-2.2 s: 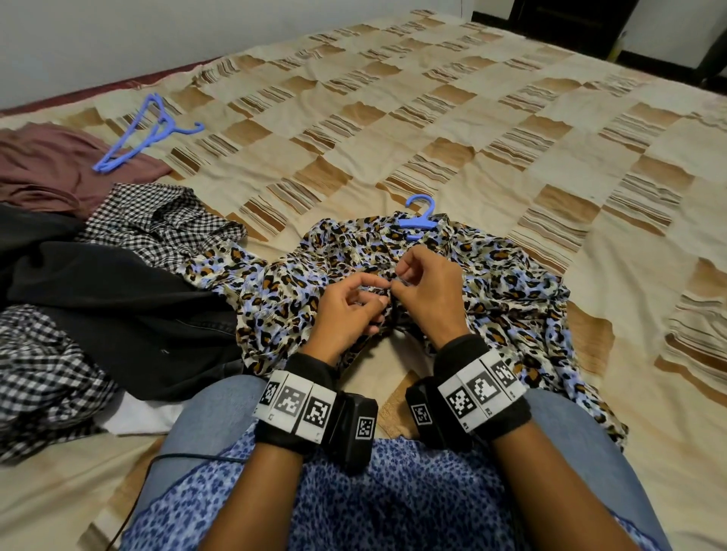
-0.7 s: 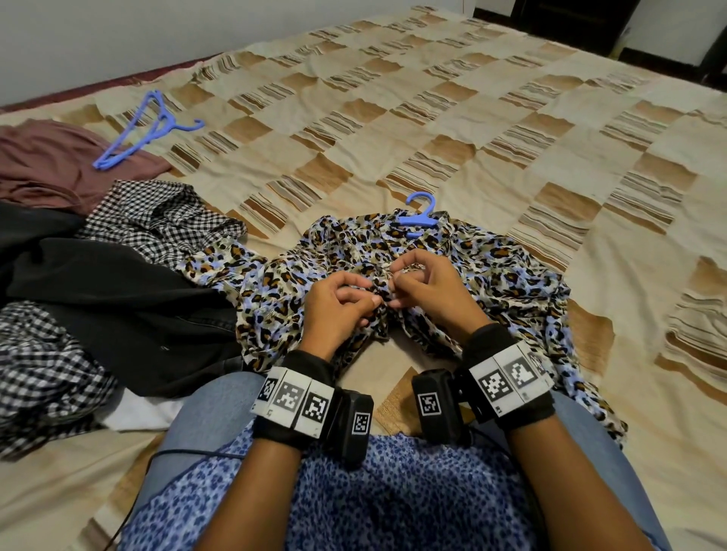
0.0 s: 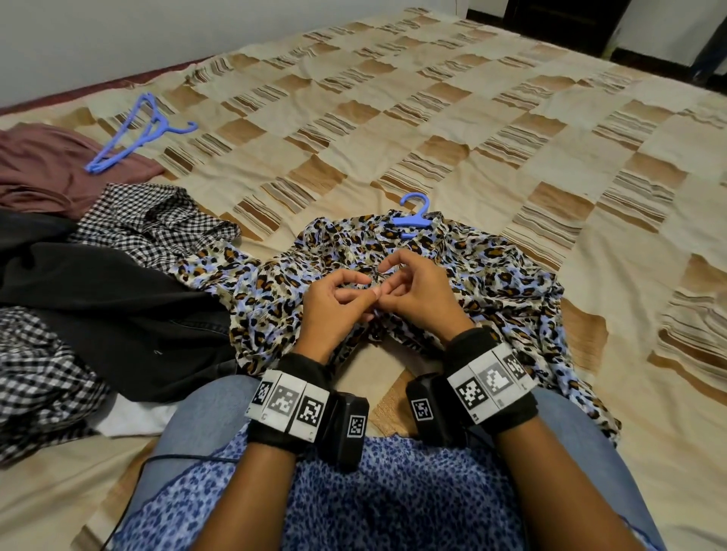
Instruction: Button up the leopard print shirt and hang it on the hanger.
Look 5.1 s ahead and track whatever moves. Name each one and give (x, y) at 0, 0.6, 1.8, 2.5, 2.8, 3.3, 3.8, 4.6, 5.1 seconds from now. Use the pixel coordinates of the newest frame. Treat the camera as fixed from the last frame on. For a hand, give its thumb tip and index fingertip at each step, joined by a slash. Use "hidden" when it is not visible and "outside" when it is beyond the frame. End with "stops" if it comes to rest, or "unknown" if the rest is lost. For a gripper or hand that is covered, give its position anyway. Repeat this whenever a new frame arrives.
leopard print shirt: (384, 270) (377, 272) (389, 286) (400, 261) (396, 264) (392, 268) (390, 264) (379, 269) (377, 266)
left hand: (375, 289)/(370, 283) (361, 278)/(353, 272) (363, 317)/(348, 278) (393, 273)/(372, 274) (389, 283)/(373, 287) (372, 284)/(371, 291) (370, 311)/(362, 302) (376, 294)/(375, 288) (373, 291)/(372, 283)
right hand: (374, 297)/(379, 274) (376, 287)/(378, 269) (415, 252)/(408, 252) (397, 296)/(413, 283) (407, 281)/(414, 275) (410, 260)/(404, 265) (393, 311)/(388, 291) (393, 277)/(390, 267) (382, 285)/(383, 270)

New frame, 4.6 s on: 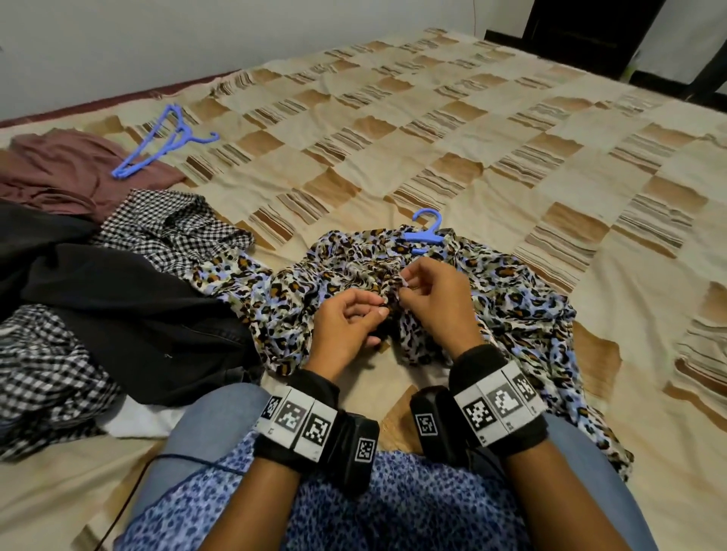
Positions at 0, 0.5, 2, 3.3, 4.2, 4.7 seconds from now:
leopard print shirt: (389, 284) (387, 281) (381, 282) (395, 293) (397, 242) (407, 270)
left hand: (384, 309)/(384, 302) (381, 306)/(381, 298) (362, 294)/(359, 284) (320, 283)/(322, 284) (363, 262)/(363, 256) (362, 310)/(361, 309)
right hand: (402, 293)/(399, 282) (390, 300)/(393, 286) (373, 305)/(380, 286) (449, 297)/(456, 293) (418, 257)/(411, 252) (476, 309)/(455, 314)

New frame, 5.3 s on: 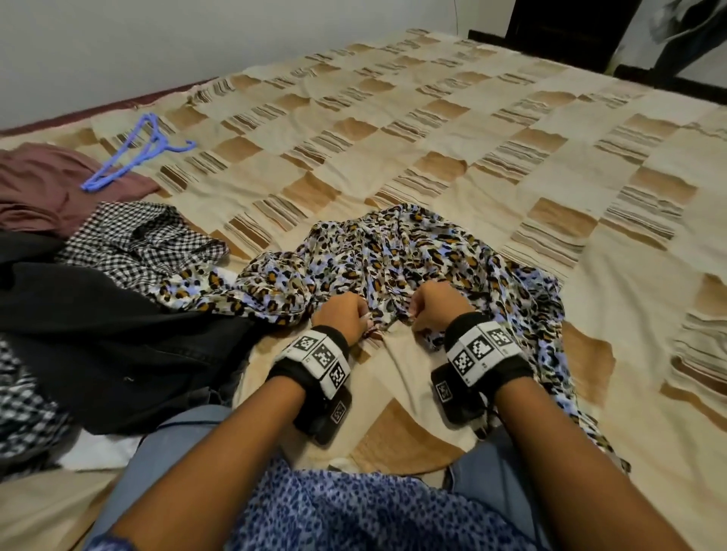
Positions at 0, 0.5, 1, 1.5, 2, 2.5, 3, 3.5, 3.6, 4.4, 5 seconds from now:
leopard print shirt: (392, 264) (393, 281) (389, 297) (407, 314) (417, 282) (341, 112) (328, 73) outside outside outside outside
blue plastic hanger: (406, 229) (406, 229) (406, 229) (410, 248) (403, 132) outside outside outside outside outside outside
left hand: (370, 317)/(366, 320) (369, 368)/(363, 362) (358, 269)/(353, 262) (389, 284)/(378, 288) (344, 163)/(321, 134) unknown
right hand: (417, 321)/(413, 315) (407, 304)/(410, 320) (419, 296)/(417, 286) (419, 242)/(433, 218) (405, 88)/(403, 82) unknown

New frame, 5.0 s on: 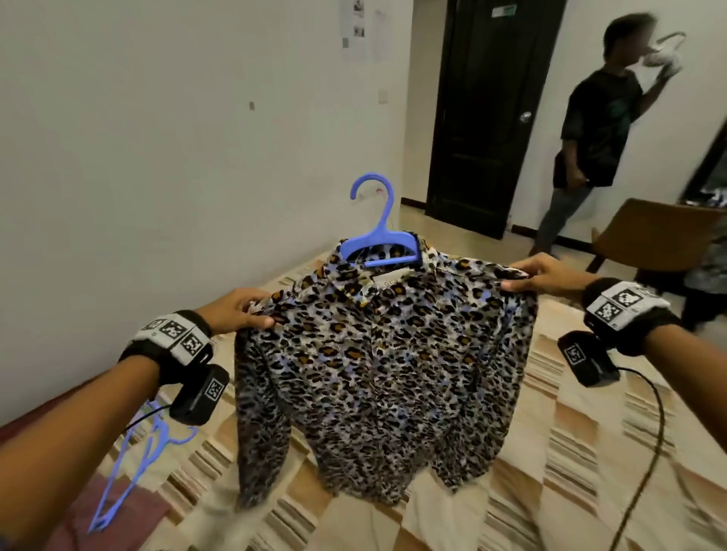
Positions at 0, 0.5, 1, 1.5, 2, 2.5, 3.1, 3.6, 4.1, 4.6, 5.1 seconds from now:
leopard print shirt: (381, 369) (430, 366) (445, 376) (439, 417) (438, 415) (435, 393) (427, 408) (435, 416) (441, 411) (442, 398) (443, 409)
blue plastic hanger: (379, 237) (376, 238) (416, 291) (438, 338) stops
left hand: (281, 321)/(279, 310) (303, 304)/(286, 293) (429, 382)/(416, 370) (451, 511)/(431, 475) (451, 515)/(430, 475) (419, 444)/(421, 454) (369, 490)/(366, 471) (360, 488)/(360, 487) (357, 481)/(355, 479) (365, 433)/(365, 429) (351, 489)/(348, 480)
right hand: (493, 289)/(496, 288) (509, 277)/(531, 280) (486, 315)/(486, 317) (494, 418)/(512, 409) (498, 455)/(522, 459) (582, 443)/(585, 453) (459, 473)/(454, 463) (545, 491)/(549, 490) (553, 476)/(551, 487) (519, 434)/(517, 440) (556, 483)/(545, 473)

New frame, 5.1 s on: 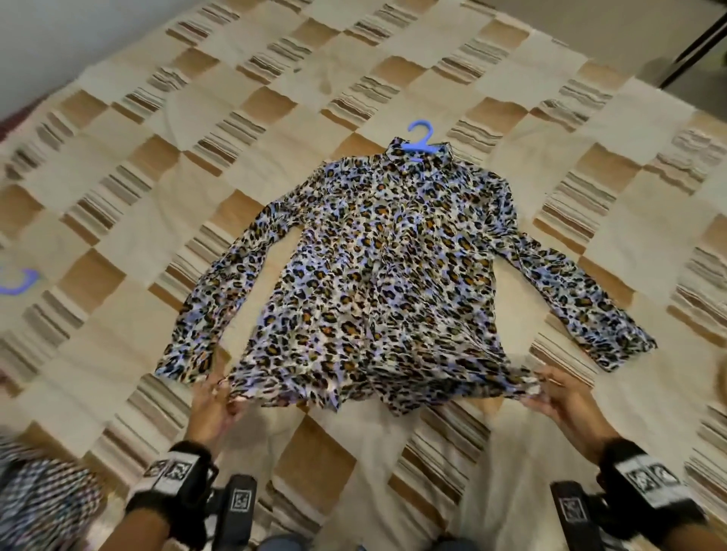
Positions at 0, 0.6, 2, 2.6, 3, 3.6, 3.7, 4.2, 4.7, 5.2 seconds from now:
leopard print shirt: (389, 273) (401, 313) (403, 313) (399, 304) (404, 316) (405, 306) (404, 309) (399, 309) (395, 310) (391, 310)
left hand: (225, 383)/(228, 366) (247, 392)/(244, 390) (368, 480)/(369, 480) (418, 463)/(432, 437) (371, 444)/(378, 435) (285, 393)/(289, 381) (281, 390)/(285, 387) (246, 405)/(251, 409) (248, 408)/(257, 400) (418, 465)/(417, 436)
right hand: (539, 389)/(526, 376) (563, 436)/(556, 431) (433, 479)/(436, 480) (526, 432)/(518, 428) (525, 431)/(531, 431) (354, 409)/(348, 406) (363, 417)/(357, 416) (381, 458)/(371, 450) (371, 471)/(363, 460) (519, 441)/(510, 422)

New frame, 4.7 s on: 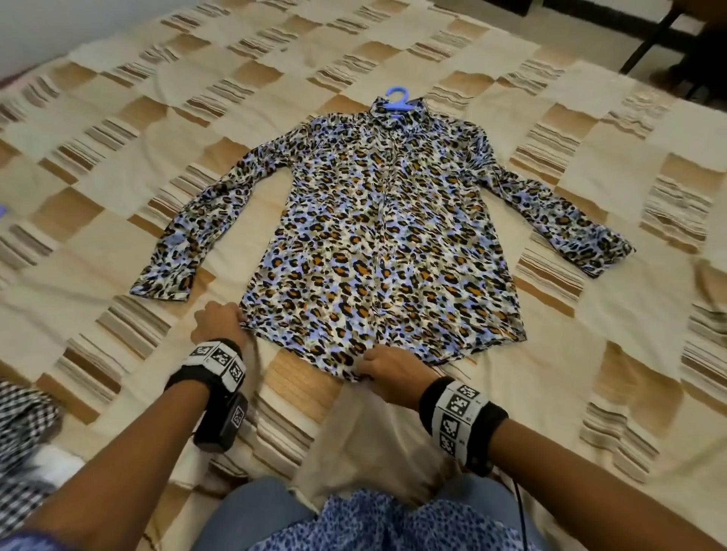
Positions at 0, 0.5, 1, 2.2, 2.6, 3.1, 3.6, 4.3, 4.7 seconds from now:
leopard print shirt: (384, 236) (380, 235) (385, 237) (383, 222) (383, 222) (383, 222) (369, 201) (386, 187) (387, 196)
left hand: (232, 325)/(242, 320) (416, 368)/(413, 343) (396, 365)/(402, 373) (369, 192)/(359, 175) (368, 147)/(353, 140) (363, 161)/(348, 142) (496, 232)/(472, 202) (516, 227)/(496, 196) (520, 227)/(518, 187)
right hand: (367, 373)/(358, 367) (517, 339)/(507, 325) (536, 359)/(534, 358) (414, 192)/(432, 169) (407, 165)/(412, 130) (400, 171)/(412, 118) (611, 224)/(635, 243) (717, 231)/(719, 262) outside/(724, 268)

